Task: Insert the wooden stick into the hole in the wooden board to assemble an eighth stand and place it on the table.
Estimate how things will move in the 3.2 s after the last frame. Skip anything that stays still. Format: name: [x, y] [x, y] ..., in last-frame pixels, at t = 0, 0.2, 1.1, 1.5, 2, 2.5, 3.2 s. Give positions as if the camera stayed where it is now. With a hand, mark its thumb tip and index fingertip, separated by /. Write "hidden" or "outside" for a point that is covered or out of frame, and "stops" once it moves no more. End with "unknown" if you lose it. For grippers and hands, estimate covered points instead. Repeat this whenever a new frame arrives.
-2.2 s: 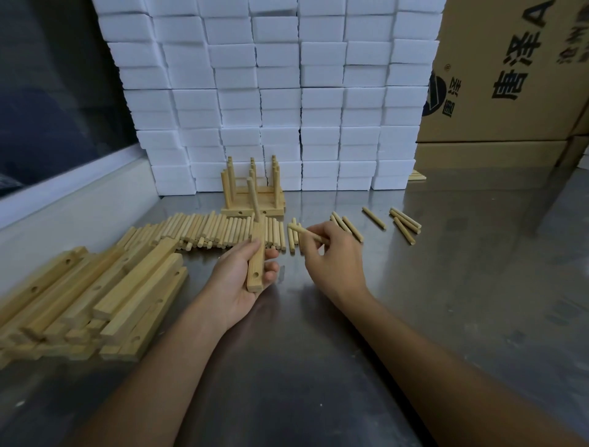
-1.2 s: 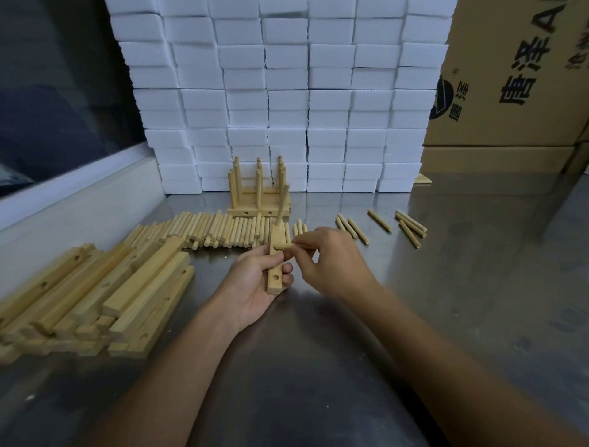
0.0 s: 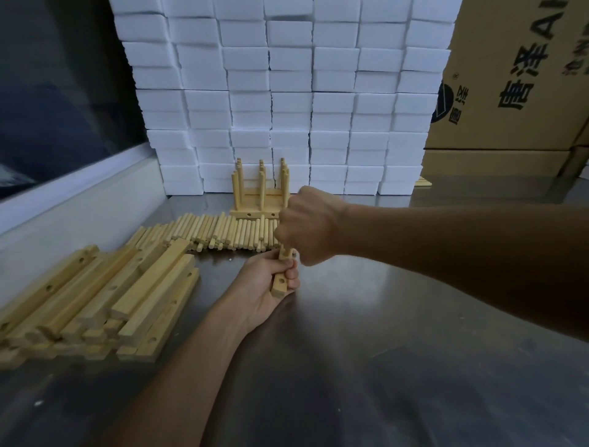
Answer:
wooden bar with holes and one peg: [283, 263] [279, 278] [270, 268] [271, 269] [271, 269] [271, 270] [261, 266]
short wooden dowel: [313, 238] [313, 238] [313, 238] [313, 238] [315, 230] [327, 234] [315, 249]
left hand: [295, 267]/[298, 254] [294, 266]/[299, 257] [266, 240]/[286, 249] [264, 241]/[288, 248] [265, 240]/[289, 247] [266, 241]/[290, 246] [255, 235]/[279, 243]
right hand: [293, 235]/[301, 231] [278, 237]/[289, 230] [268, 183]/[300, 206] [315, 234]/[318, 239] [320, 246]/[323, 242] [310, 230]/[331, 265] [304, 245]/[303, 247]

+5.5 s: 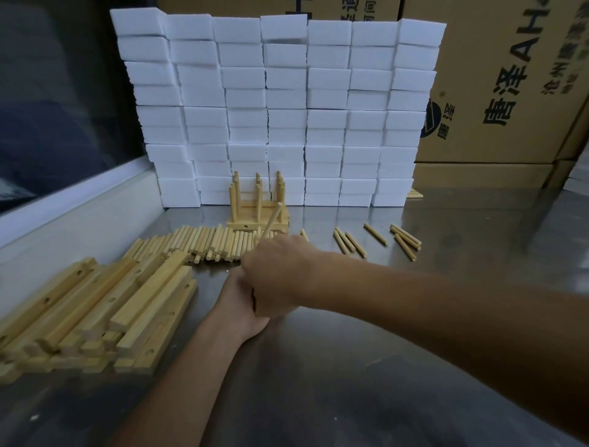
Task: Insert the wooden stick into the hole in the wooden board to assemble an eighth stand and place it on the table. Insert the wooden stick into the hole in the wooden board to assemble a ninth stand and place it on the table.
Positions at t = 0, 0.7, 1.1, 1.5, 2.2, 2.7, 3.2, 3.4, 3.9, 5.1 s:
wooden bar with holes and one peg: hidden [264, 271] [282, 231] [264, 224] [254, 225] [257, 227] stops
short wooden dowel: hidden [277, 240] [290, 202] [275, 201] [257, 205] stops
short wooden dowel: hidden [299, 263] [317, 211] [299, 201] [281, 209] stops
wooden bar with three holes: [149, 289] [149, 289] [149, 289] [149, 289] [149, 289] [149, 289] [149, 289] [149, 289] [149, 289] [149, 311]
left hand: [284, 280]/[284, 264] [250, 247]/[276, 257] [237, 245]/[266, 255] [238, 243]/[269, 252] [242, 242]/[272, 250] [244, 241]/[274, 250] [245, 240]/[274, 250] [249, 239]/[276, 250] [248, 241]/[257, 250] [196, 274]/[197, 260]
right hand: [255, 285]/[261, 272] [271, 288]/[283, 290] [307, 236]/[311, 245] [300, 223]/[302, 229] [278, 226]/[284, 228] [279, 230]/[289, 233] [291, 224]/[291, 230] [301, 225]/[297, 232] [324, 250]/[319, 253] [324, 249]/[320, 253]

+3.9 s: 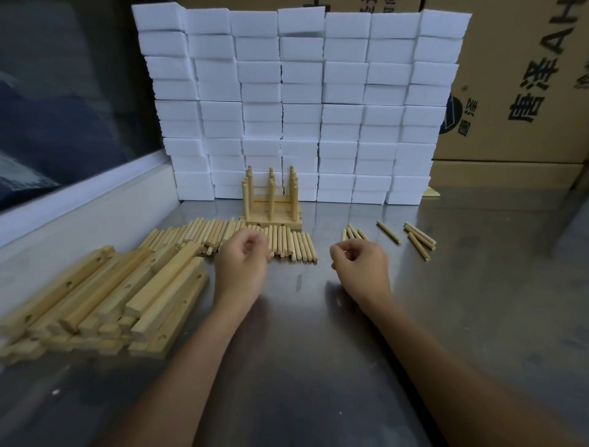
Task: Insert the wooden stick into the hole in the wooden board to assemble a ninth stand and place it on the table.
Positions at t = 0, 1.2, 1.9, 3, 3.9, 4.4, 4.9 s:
wooden bar with three holes: [164, 277] [163, 299] [223, 254] [283, 263] [266, 261] stops
short wooden dowel: [311, 247] [311, 247] [311, 247] [311, 247] [311, 247] [317, 252] [323, 264]
left hand: [259, 235]/[267, 243] [208, 265]/[209, 252] [272, 240]/[283, 205] [294, 243]/[294, 242] [267, 243]/[279, 241] [270, 244]/[280, 240] [271, 244]/[281, 240]
right hand: [335, 246]/[330, 249] [335, 245]/[331, 249] [335, 246]/[330, 248] [335, 247]/[330, 250] [306, 263]/[309, 245] [315, 256]/[319, 263] [313, 260]/[317, 261]

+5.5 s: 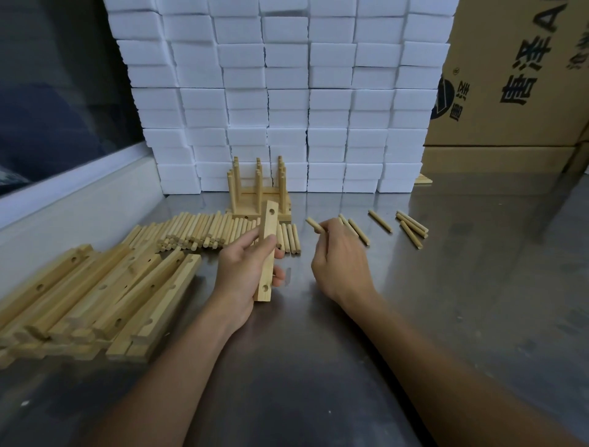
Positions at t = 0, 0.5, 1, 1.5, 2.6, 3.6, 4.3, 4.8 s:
wooden bar with three holes: [268, 251] [277, 255] [272, 254] [280, 256] [282, 249] [282, 251] [262, 251] [256, 253]
short wooden dowel: [319, 229] [326, 240] [314, 226] [326, 229] [311, 232] [310, 232] [289, 209] [256, 200]
left hand: [274, 235]/[278, 226] [284, 240]/[290, 229] [279, 239]/[283, 230] [290, 243]/[297, 235] [286, 251]/[291, 220] [290, 251]/[298, 238] [267, 236]/[273, 242] [257, 243]/[272, 240]
right hand: [321, 234]/[317, 234] [309, 222]/[322, 250] [326, 229]/[327, 223] [310, 221]/[329, 244] [312, 230]/[315, 250] [311, 231]/[314, 250] [330, 212]/[323, 238] [317, 246]/[329, 247]

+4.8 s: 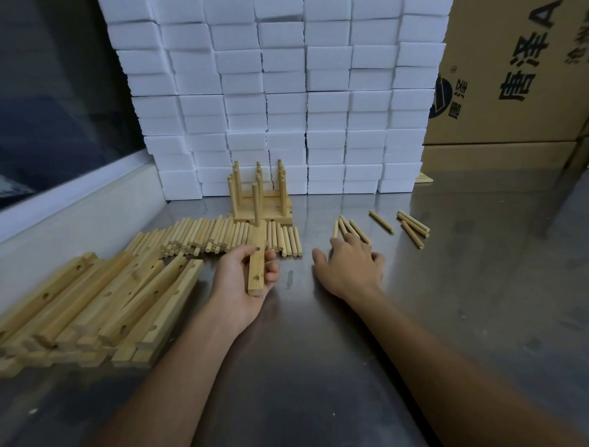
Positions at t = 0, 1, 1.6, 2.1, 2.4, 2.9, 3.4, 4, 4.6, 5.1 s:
wooden bar with three holes: [258, 257] [260, 254] [271, 251] [269, 251] [268, 252] [273, 252] [278, 250] stops
short wooden dowel: [257, 205] [255, 199] [276, 198] [274, 197] [273, 197] [284, 199] [303, 205] [318, 220] [320, 219] [314, 213]
short wooden dowel: [336, 230] [322, 229] [332, 240] [331, 234] [324, 228] [326, 237] [297, 245] [293, 252] hidden hidden
left hand: [259, 247]/[274, 244] [257, 239]/[271, 241] [278, 247]/[286, 242] [275, 245]/[284, 239] [274, 246]/[282, 240] [280, 253]/[289, 241] [286, 255]/[296, 241] [289, 263]/[298, 246] [289, 263]/[301, 252] [287, 265]/[298, 252]
right hand: [318, 248]/[331, 248] [327, 246]/[327, 237] [314, 222]/[339, 261] [323, 225]/[324, 236] [327, 235]/[321, 225] [316, 230]/[319, 238] [298, 247]/[293, 243] [298, 243]/[300, 253] [290, 242]/[302, 249] [296, 244]/[294, 245]

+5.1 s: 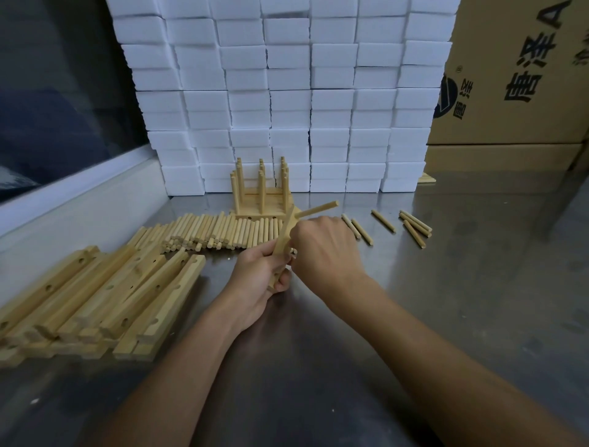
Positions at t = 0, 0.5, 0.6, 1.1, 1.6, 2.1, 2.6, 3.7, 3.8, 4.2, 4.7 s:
wooden bar with three holes: [283, 246] [266, 249] stops
short wooden dowel: [317, 210] [276, 202] [274, 200] [269, 199] [270, 200] [270, 199] [270, 198] [262, 200] [263, 199] [264, 200] [272, 202]
short wooden dowel: hidden [276, 224] [274, 221] [270, 220] [271, 220] [271, 220] [271, 220] [263, 223] [264, 222] [264, 223] [277, 215]
short wooden dowel: [345, 229] [345, 229] [345, 229] [345, 229] [340, 229] [336, 230] [336, 243] [335, 247] [328, 248] [281, 271] hidden
left hand: [288, 262]/[299, 249] [275, 251]/[279, 245] [274, 251]/[278, 244] [274, 250]/[280, 241] [274, 249]/[281, 240] [274, 248]/[282, 240] [273, 248]/[281, 240] [268, 249]/[274, 243] [268, 248]/[275, 243] [267, 247]/[276, 242] [273, 254]/[277, 244]
right hand: [298, 240]/[296, 242] [319, 200]/[319, 210] [327, 207]/[328, 218] [317, 244]/[329, 243] [341, 244]/[347, 249] [345, 243]/[341, 234] [316, 231]/[338, 257] [317, 235]/[324, 241] [312, 240]/[317, 243] [273, 268]/[270, 266] [276, 259]/[265, 258]

